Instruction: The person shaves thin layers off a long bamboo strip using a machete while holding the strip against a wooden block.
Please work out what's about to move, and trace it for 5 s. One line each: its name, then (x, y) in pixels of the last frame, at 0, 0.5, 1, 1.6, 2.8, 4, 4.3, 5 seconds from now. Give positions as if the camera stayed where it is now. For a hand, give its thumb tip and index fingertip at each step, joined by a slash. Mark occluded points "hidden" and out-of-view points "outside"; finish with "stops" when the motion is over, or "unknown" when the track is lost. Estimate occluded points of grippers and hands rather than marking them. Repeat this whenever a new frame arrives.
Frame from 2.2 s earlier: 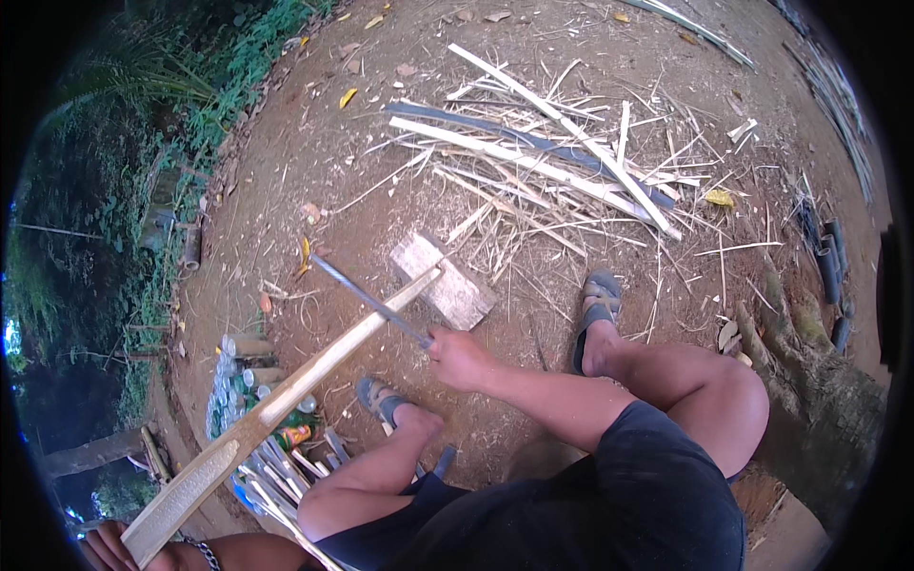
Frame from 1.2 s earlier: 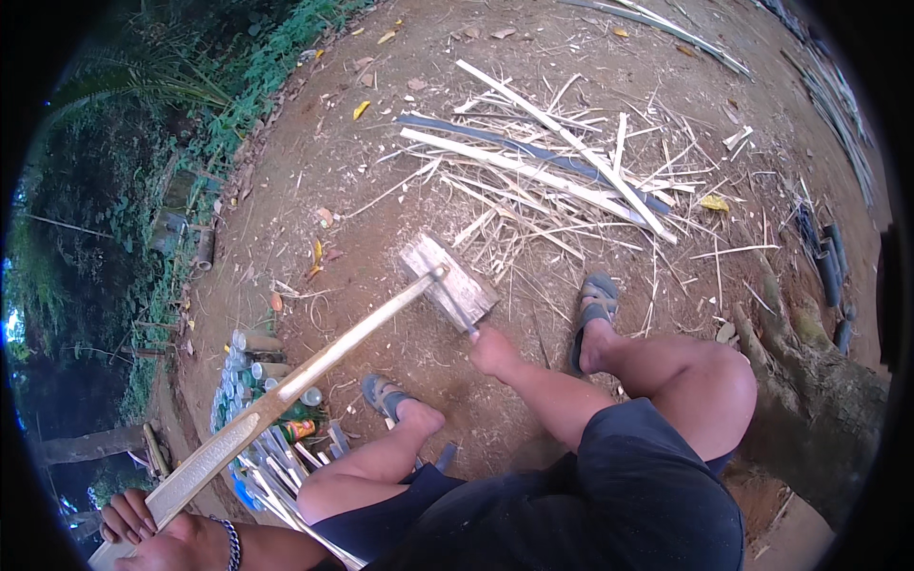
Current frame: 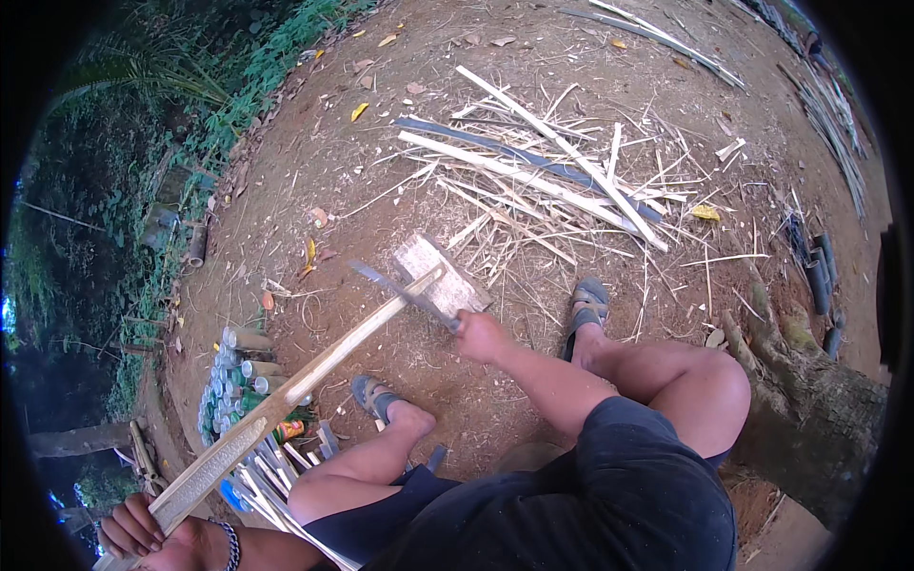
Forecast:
long bamboo strip: (284, 398) (282, 408) (277, 408) (284, 406) (289, 403) (302, 419) (296, 412) (296, 410)
machete: (411, 297) (436, 298) (435, 297) (436, 274) (410, 307) (397, 314) (377, 312) (419, 293)
right hand: (459, 338)/(461, 332) (475, 327)/(478, 322) (466, 333)/(470, 327) (476, 317)/(478, 311) (466, 333)/(467, 322) (448, 350)/(448, 340) (435, 351)/(433, 340) (467, 324)/(469, 320)

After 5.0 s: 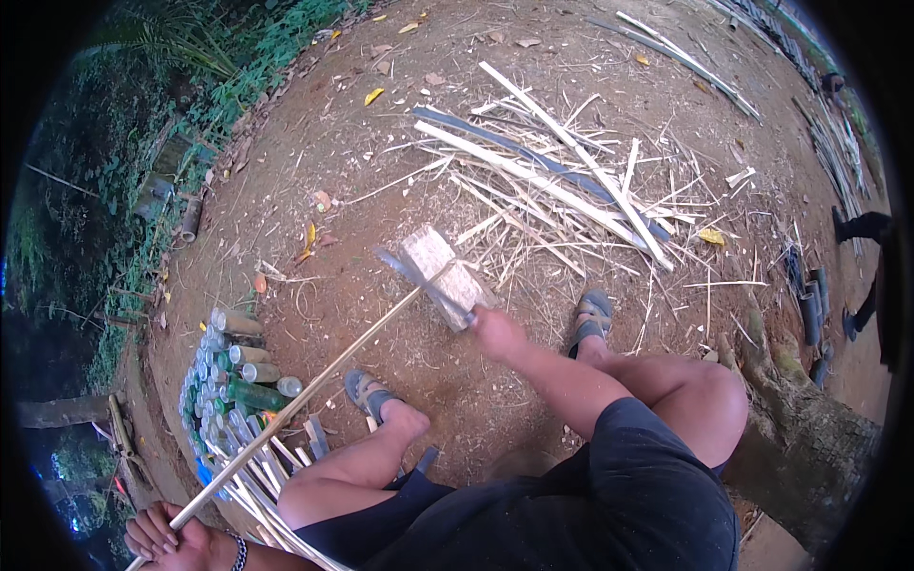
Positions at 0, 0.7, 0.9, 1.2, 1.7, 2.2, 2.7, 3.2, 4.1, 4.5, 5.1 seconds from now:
long bamboo strip: (297, 405) (296, 403) (302, 412) (302, 414) (301, 407) (298, 401) (288, 394) (286, 392) (284, 398) (282, 400) (296, 374)
machete: (431, 290) (496, 280) (487, 281) (429, 292) (449, 277) (436, 286) (393, 300) (433, 281) (460, 273) (464, 267) (520, 284)
left hand: outside/(152, 552) outside/(168, 564) outside outside outside/(174, 570) outside/(165, 556) (143, 565)/(152, 532) (141, 556)/(152, 526) (143, 560)/(154, 531) (145, 559)/(156, 530) (154, 515)/(161, 484)
right hand: (478, 327)/(480, 322) (512, 319)/(517, 323) (506, 323)/(511, 323) (460, 345)/(463, 340) (473, 326)/(480, 315) (479, 324)/(483, 317) (443, 345)/(445, 334) (468, 326)/(475, 321) (490, 309)/(493, 305) (491, 303)/(495, 300) (520, 310)/(527, 317)

